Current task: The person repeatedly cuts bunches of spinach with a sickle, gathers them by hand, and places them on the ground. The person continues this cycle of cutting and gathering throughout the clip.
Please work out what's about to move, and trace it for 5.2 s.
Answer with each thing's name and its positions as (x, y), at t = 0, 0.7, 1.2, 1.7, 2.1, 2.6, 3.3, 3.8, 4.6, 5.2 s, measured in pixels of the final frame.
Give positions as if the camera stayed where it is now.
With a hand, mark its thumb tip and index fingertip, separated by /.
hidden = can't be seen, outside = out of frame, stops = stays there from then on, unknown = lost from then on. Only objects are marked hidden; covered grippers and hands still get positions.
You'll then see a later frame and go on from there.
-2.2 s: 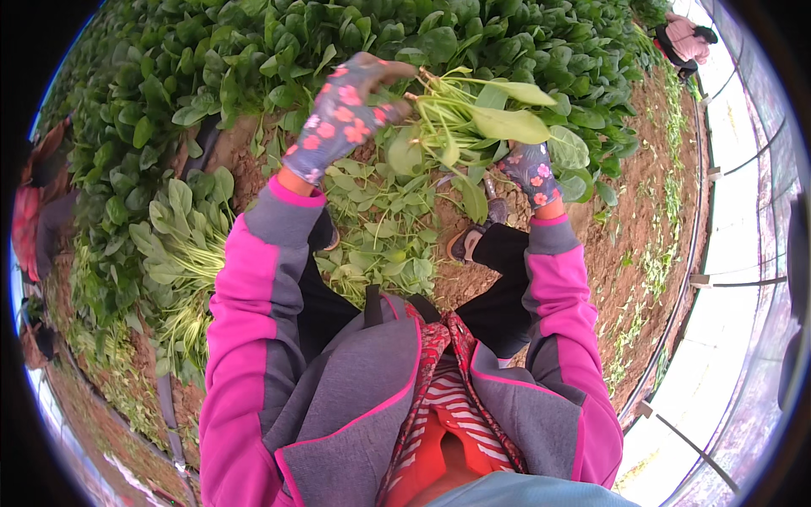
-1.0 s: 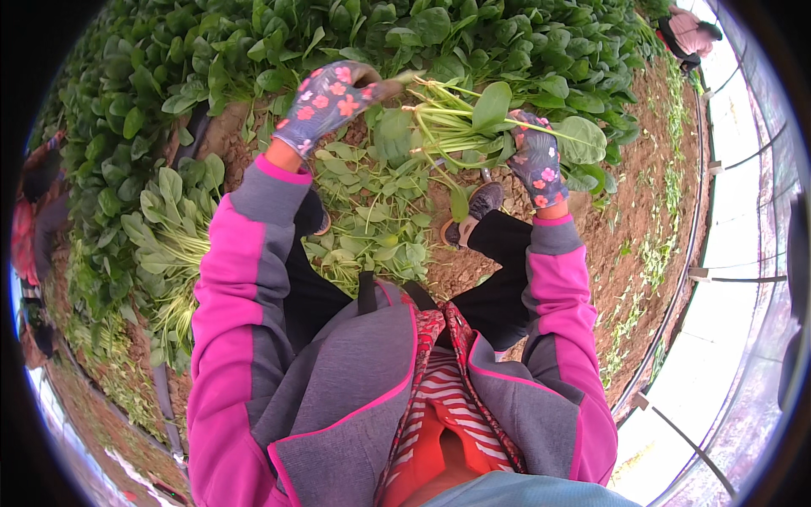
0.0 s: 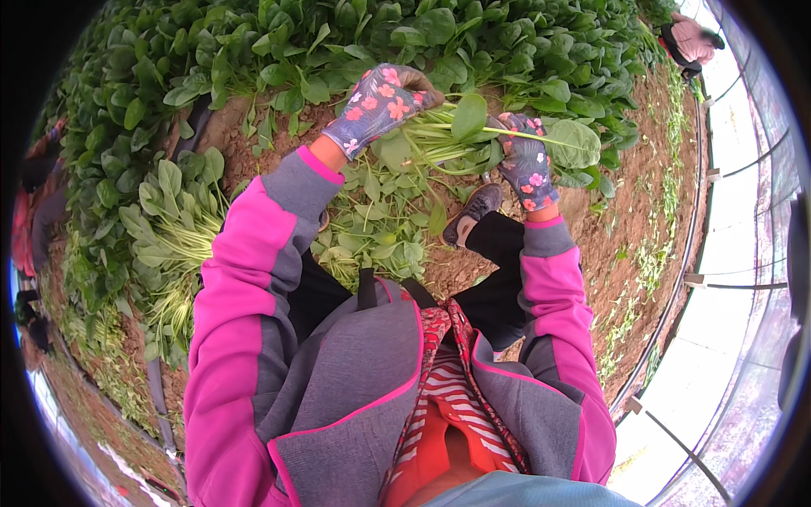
bunch of spinach: (476, 134) (479, 128) (481, 124) (486, 116) (484, 114) (484, 116) (488, 111) (486, 128) (482, 130) (471, 131)
left hand: (423, 91)/(424, 89) (422, 84)/(429, 69) (422, 72)/(427, 65) (403, 53)/(408, 35) (440, 93)/(437, 82) (430, 97)/(427, 90) (444, 81)/(443, 72) (397, 39)/(398, 19) (417, 62)/(414, 57) (425, 76)/(409, 71)
right hand: (496, 149)/(489, 123) (494, 147)/(495, 119) (492, 153)/(493, 120) (485, 145)/(484, 117) (484, 135)/(487, 109) (486, 140)/(497, 108) (485, 134)/(484, 108) (501, 143)/(482, 123) (514, 130)/(476, 114) (482, 137)/(475, 113)

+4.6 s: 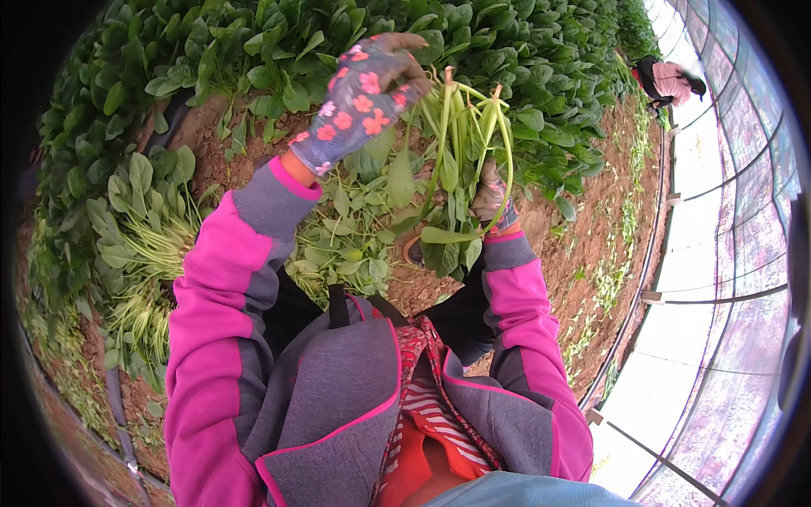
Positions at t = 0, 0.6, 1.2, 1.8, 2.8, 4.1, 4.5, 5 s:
left hand: (419, 85)/(417, 79) (424, 99)/(407, 91) (387, 54)/(387, 40) (401, 58)/(403, 56) (398, 80)/(408, 68) (409, 65)/(399, 56) (448, 106)/(446, 74) (424, 98)/(441, 73)
right hand: (496, 157)/(458, 139) (465, 162)/(458, 138) (482, 153)/(458, 139) (493, 160)/(450, 141) (493, 145)/(458, 129) (516, 155)/(463, 140) (503, 154)/(465, 127) (489, 155)/(445, 140)

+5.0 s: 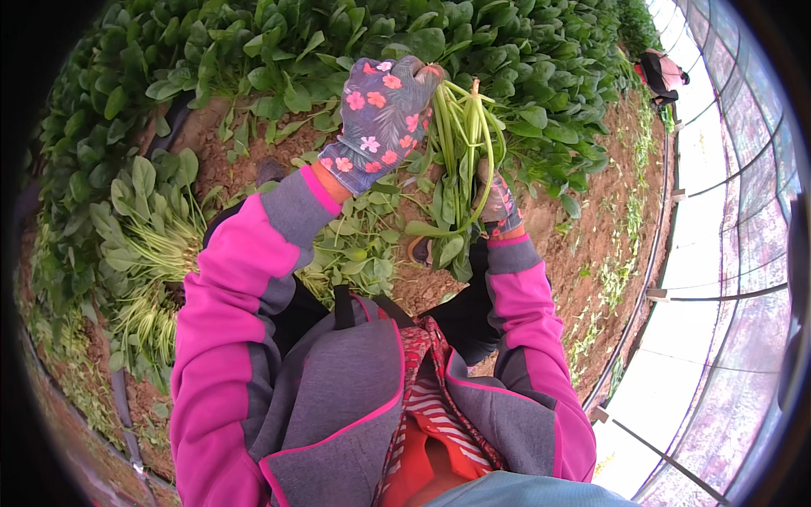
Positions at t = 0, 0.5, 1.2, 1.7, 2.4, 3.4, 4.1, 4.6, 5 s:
bunch of spinach: (459, 155) (459, 154) (458, 159) (481, 159) (454, 126) (414, 115) (378, 141) (404, 143) (394, 132)
left hand: (424, 97)/(441, 72) (403, 59)/(400, 52) (400, 49)/(411, 32) (444, 89)/(456, 63) (452, 97)/(431, 29) (423, 110)/(439, 36) (408, 110)/(397, 42) (424, 99)/(423, 41) (419, 97)/(414, 51)
right hand: (492, 153)/(447, 139) (499, 157)/(448, 142) (486, 153)/(452, 144) (519, 154)/(463, 137) (474, 129)/(467, 113) (434, 112)/(443, 97) (443, 129)/(476, 80) (440, 134)/(411, 117) (391, 147)/(399, 110)

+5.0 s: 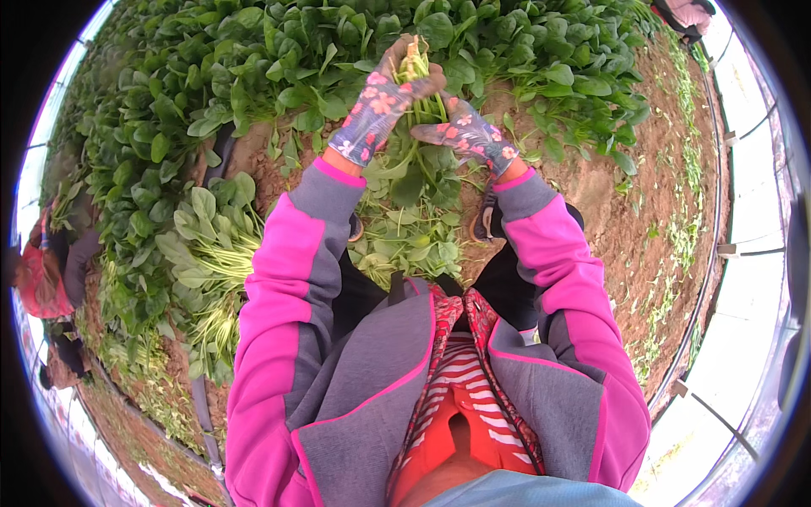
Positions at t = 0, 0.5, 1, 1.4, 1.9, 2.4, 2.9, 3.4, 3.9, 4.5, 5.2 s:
bunch of spinach: (418, 117) (418, 113) (417, 119) (421, 124) (427, 125) (432, 115) (413, 117) (381, 100) (443, 86) (193, 196) (220, 247)
left hand: (429, 79)/(413, 39) (398, 42)/(409, 25) (423, 83)/(409, 46) (419, 76)/(407, 37) (420, 80)/(416, 60) (366, 63)/(357, 60) (411, 67)/(392, 31) (369, 47)/(345, 12) (471, 69)/(415, 10) (153, 153)/(144, 128) (242, 247)/(244, 243)
right hand: (419, 130)/(420, 96) (416, 118)/(415, 84) (443, 86)/(424, 82) (452, 77)/(428, 76) (470, 86)/(430, 83) (471, 89)/(438, 84) (423, 102)/(418, 81) (425, 132)/(423, 88) (457, 92)/(457, 71) (496, 83)/(490, 67) (523, 108)/(523, 96)

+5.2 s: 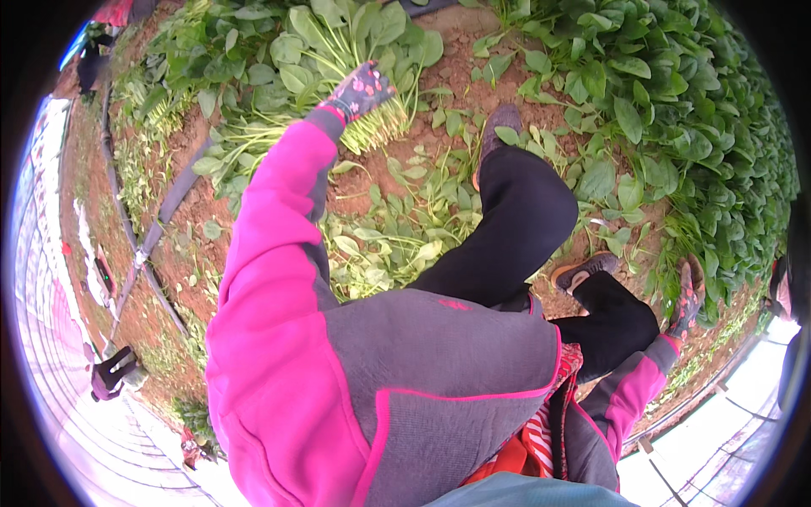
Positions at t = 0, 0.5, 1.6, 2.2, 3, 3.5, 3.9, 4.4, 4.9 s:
bunch of spinach: (352, 74) (362, 56) stops
sickle with wooden handle: hidden hidden (606, 269) (593, 257) (601, 205) (582, 161) (578, 173) (591, 247) (633, 278)
bunch of spinach: hidden hidden hidden hidden (606, 76) (600, 76) (598, 74) (631, 119) (685, 213)
left hand: (379, 96)/(384, 94) (366, 110)/(383, 82) (389, 72)/(391, 55) (590, 209)/(588, 210) (607, 127)/(611, 118) (602, 120)/(599, 115) (597, 120)/(592, 115) (625, 155)/(625, 154) (676, 214)/(690, 195)
right hand: (687, 266)/(691, 255) (688, 269)/(692, 260) (588, 311)/(584, 312) (578, 290)/(583, 292) (590, 213)/(588, 214) (574, 177)/(568, 174) (570, 190)/(564, 188) (576, 259)/(573, 260) (648, 301)/(646, 293)

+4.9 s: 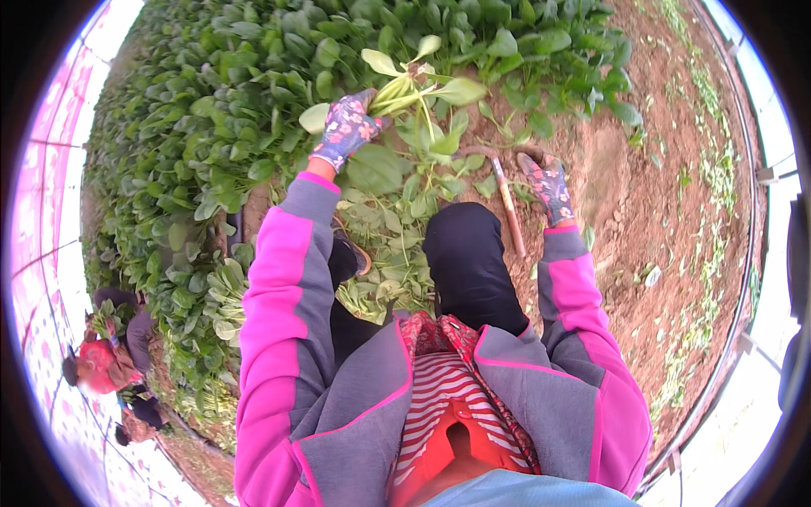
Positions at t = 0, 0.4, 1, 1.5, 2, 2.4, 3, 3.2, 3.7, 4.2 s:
bunch of spinach: (387, 108) (352, 150) (408, 126) (400, 144) (400, 150) (406, 149) (397, 141) (396, 144) (392, 150) (387, 166)
left hand: (388, 120)/(377, 92) (374, 138)/(350, 112) (308, 147)/(314, 127) (322, 141)/(326, 143) (303, 159)/(311, 158) (314, 166)/(311, 141) (335, 195)/(324, 174) (333, 174)/(314, 157) (281, 165)/(281, 156) (340, 183)/(343, 172)
right hand: (520, 158)/(517, 153) (394, 182)/(393, 127) (402, 141)/(397, 111) (404, 155)/(393, 116) (409, 152)/(399, 130) (415, 151)/(405, 132) (418, 143)/(396, 120) (423, 148)/(390, 124) (410, 153)/(382, 134) (418, 151)/(383, 140)

